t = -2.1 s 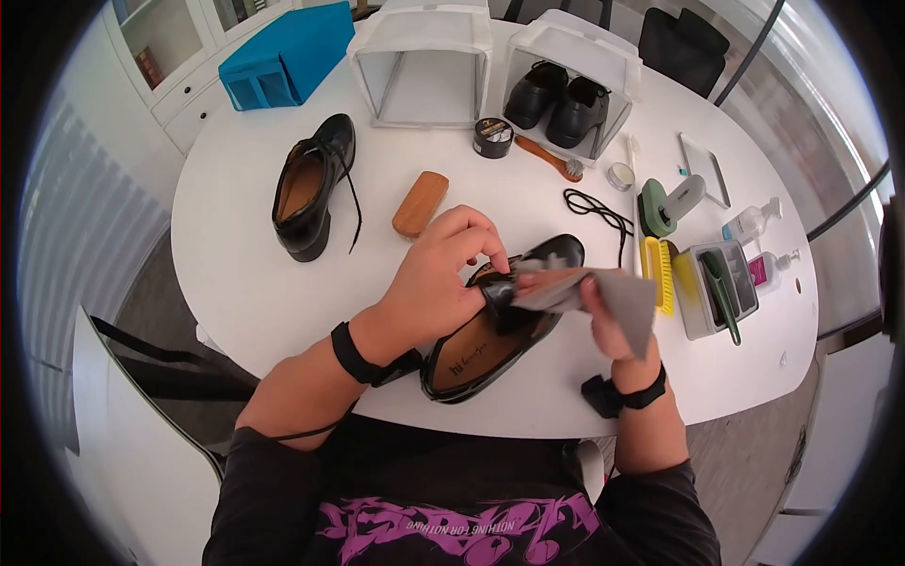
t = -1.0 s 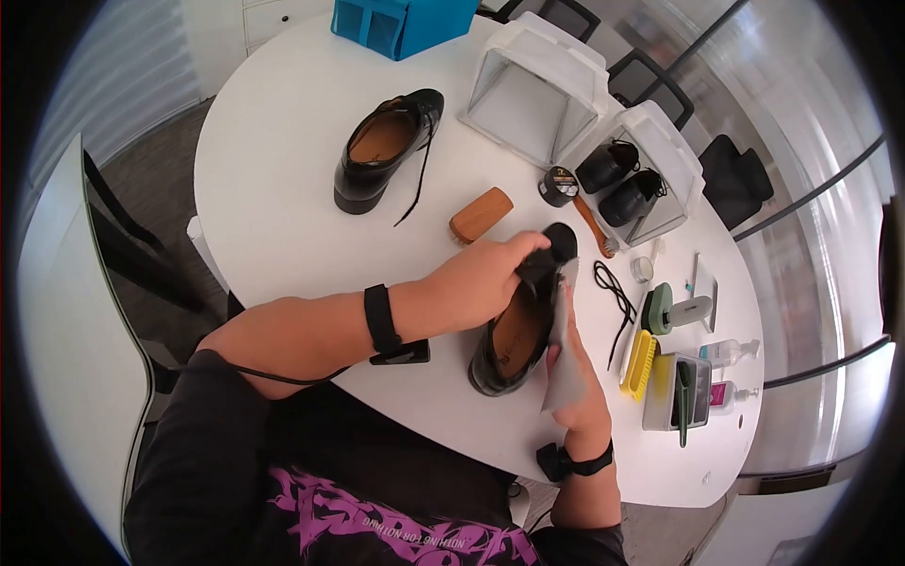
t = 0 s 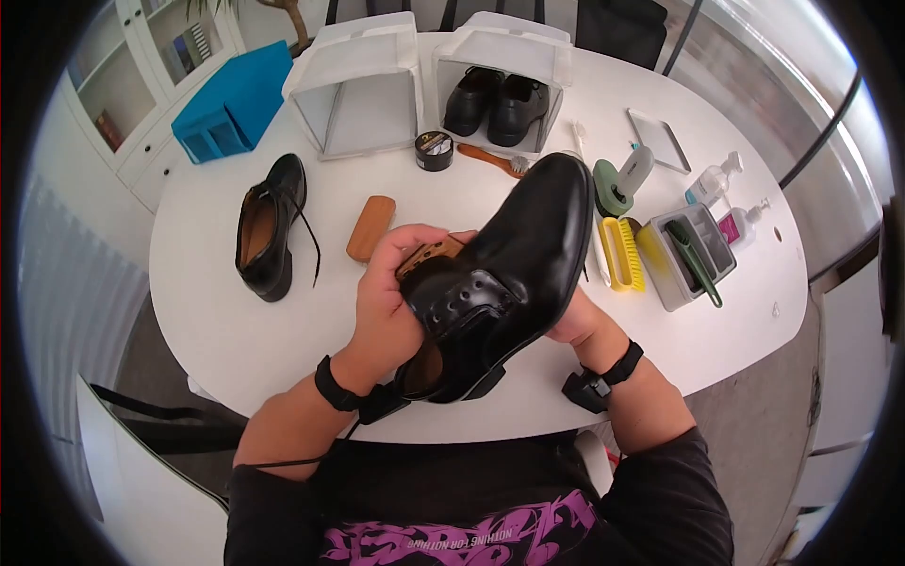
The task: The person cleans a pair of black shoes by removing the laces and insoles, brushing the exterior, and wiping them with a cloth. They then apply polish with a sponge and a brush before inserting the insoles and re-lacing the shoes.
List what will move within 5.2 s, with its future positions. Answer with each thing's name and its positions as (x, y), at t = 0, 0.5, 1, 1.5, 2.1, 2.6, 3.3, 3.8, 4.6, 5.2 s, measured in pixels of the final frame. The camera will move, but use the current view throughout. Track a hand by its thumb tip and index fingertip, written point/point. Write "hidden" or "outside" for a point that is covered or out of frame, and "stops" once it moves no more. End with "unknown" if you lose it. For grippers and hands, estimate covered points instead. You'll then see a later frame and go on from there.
black leather shoe: (495, 280) (495, 310) (486, 274) (427, 238) (421, 236) (366, 200) (439, 235) (474, 285) (467, 300) (418, 242)
gray cloth: (523, 239) (496, 236) (500, 261) (503, 285) (499, 269) (475, 291) (545, 249) (599, 221) (508, 241) (440, 310)
left hand: (463, 288)/(451, 239) (471, 290)/(466, 241) (452, 273)/(439, 228) (397, 242)/(374, 210) (386, 234)/(369, 210) (334, 215)/(310, 193) (391, 262)/(389, 218) (426, 280)/(444, 244) (429, 279)/(440, 250) (394, 250)/(396, 233)
right hand: (510, 247)/(463, 241) (574, 214)/(520, 208) (542, 237)/(493, 234) (500, 267)/(465, 275) (497, 267)/(464, 259) (500, 275)/(446, 321) (558, 233)/(543, 215) (638, 206)/(597, 185) (499, 267)/(477, 222) (469, 392)/(401, 355)

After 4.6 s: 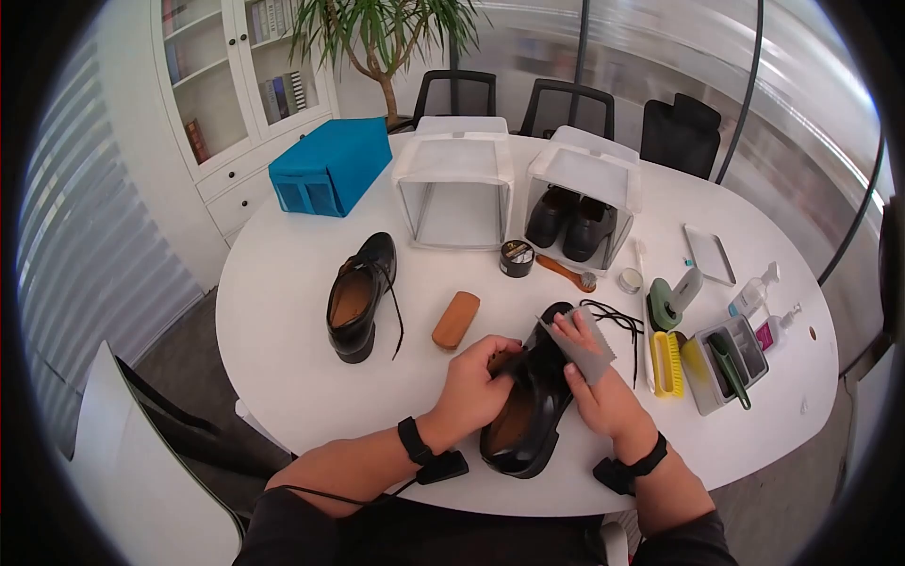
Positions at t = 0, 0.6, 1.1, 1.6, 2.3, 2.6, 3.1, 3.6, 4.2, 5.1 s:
black leather shoe: (533, 393) (496, 338) (501, 337) (541, 397) (508, 346) (502, 334) (477, 314) (542, 374) (559, 417) (526, 375)
gray cloth: (577, 348) (514, 398) (594, 386) (616, 336) (525, 414) (521, 425) (519, 443) (558, 448) (644, 336) (588, 390)
left hand: (503, 371)/(517, 349) (474, 341)/(477, 327) (463, 325)/(476, 313) (524, 370)/(540, 353) (472, 339)/(482, 324) (472, 333)/(479, 312) (451, 315)/(442, 295) (517, 361)/(524, 338) (548, 405)/(557, 381) (499, 352)/(508, 332)
right hand: (567, 369)/(554, 330) (523, 469)/(476, 430) (655, 346)/(625, 336) (612, 359)/(604, 321) (520, 463)/(507, 413) (519, 476)/(505, 442) (546, 393)/(508, 415) (571, 367)/(533, 379) (674, 313)/(633, 333) (623, 358)/(590, 370)

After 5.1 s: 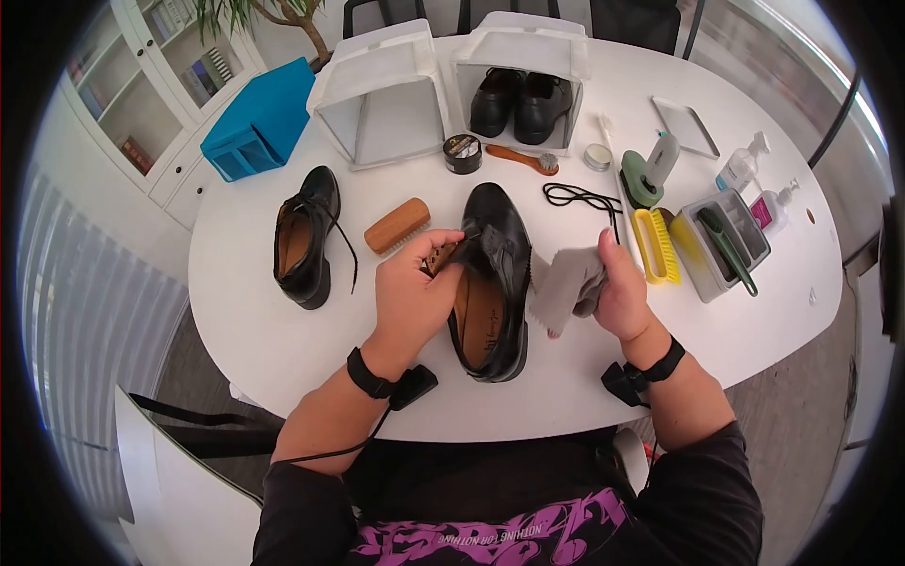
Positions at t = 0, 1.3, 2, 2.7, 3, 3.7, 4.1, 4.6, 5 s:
gray cloth: (566, 286) (554, 249) (556, 252) (578, 216) (538, 173) (522, 178) stops
left hand: (452, 260)/(458, 236) (435, 242)/(422, 208) (403, 240)/(374, 211) (407, 236)/(366, 211) (400, 227)/(368, 206) (402, 227)/(381, 204) (409, 231)/(397, 209) (411, 232)/(403, 210) (411, 232)/(408, 214)
right hand: (599, 243)/(565, 262) (573, 232)/(578, 192) (574, 227)/(580, 213) (584, 214)/(589, 216) (571, 220)/(582, 181) (581, 228)/(587, 208) (597, 218)/(611, 192) (591, 237)/(618, 208) (591, 239)/(622, 211)

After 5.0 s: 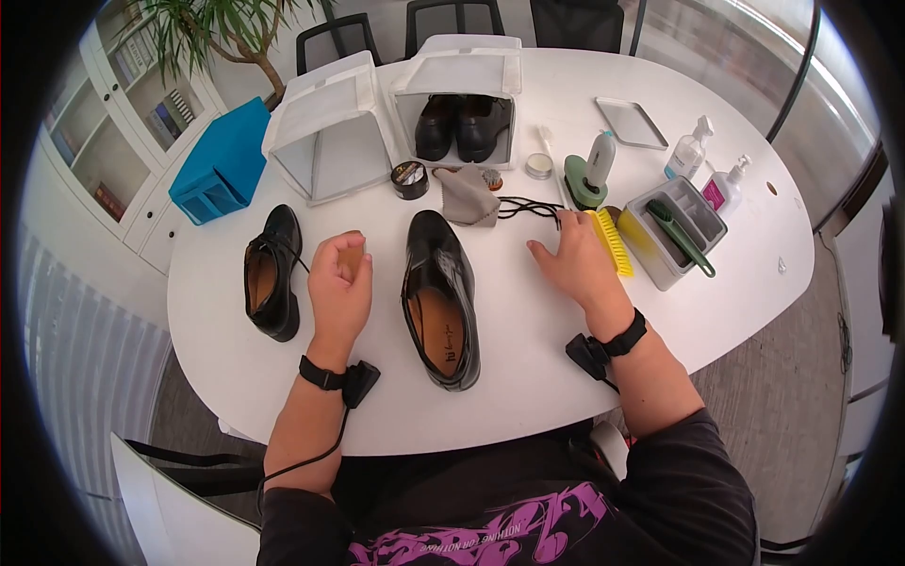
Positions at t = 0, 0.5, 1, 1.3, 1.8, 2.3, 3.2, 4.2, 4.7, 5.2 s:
long white brush: (561, 201) (550, 208) (540, 201) (533, 216) (535, 218) (550, 231) (575, 229) (546, 216) (549, 212) (547, 195)
left hand: (365, 260)/(360, 244) (365, 260)/(363, 246) (365, 258)/(364, 246) (364, 257)/(366, 249) (364, 257)/(368, 252) stops
right hand: (537, 246)/(565, 215) (551, 249)/(562, 224) (545, 227)/(535, 227) (535, 238)/(525, 243) (535, 235)/(526, 239) (576, 229)/(551, 243) (683, 263)/(620, 286) (538, 218)/(554, 197) (529, 247)/(543, 211) (568, 245)/(552, 216)

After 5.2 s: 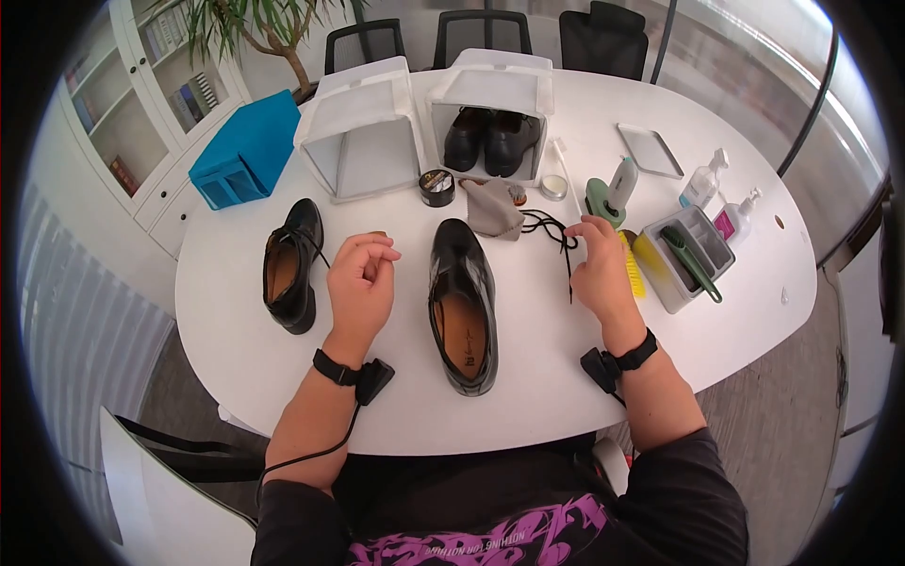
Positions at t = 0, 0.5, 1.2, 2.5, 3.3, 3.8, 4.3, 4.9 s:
black leather shoe: (462, 304) (462, 304) (462, 304) (462, 304) (464, 310) (489, 333) (471, 311) (468, 309)
black shoelace: (552, 231) (552, 231) (552, 231) (536, 237) (533, 237) (525, 233) (530, 250) (531, 257)
left hand: (382, 258)/(392, 256) (383, 257)/(392, 257) (385, 259)/(394, 258) (431, 297)/(434, 268) (435, 309)/(456, 269) (451, 402)/(491, 286) (436, 301)/(418, 287) (460, 322)/(454, 302)
right hand: (587, 264)/(574, 234) (546, 266)/(547, 253) (561, 252)/(549, 252) (541, 289)/(528, 286) (540, 254)/(543, 254) (529, 246)/(529, 244) (532, 265)/(528, 261) (519, 304)/(505, 280)

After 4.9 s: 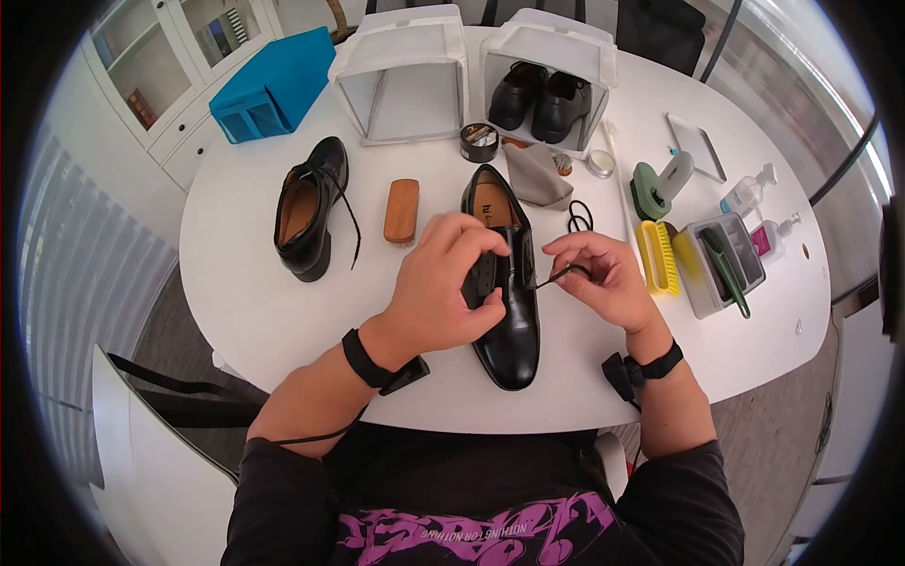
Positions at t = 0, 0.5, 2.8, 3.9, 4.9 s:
right hand: (559, 282)/(549, 254) (554, 271)/(554, 263) (556, 275)/(559, 267) (541, 284)/(539, 276) (545, 275)/(566, 276)

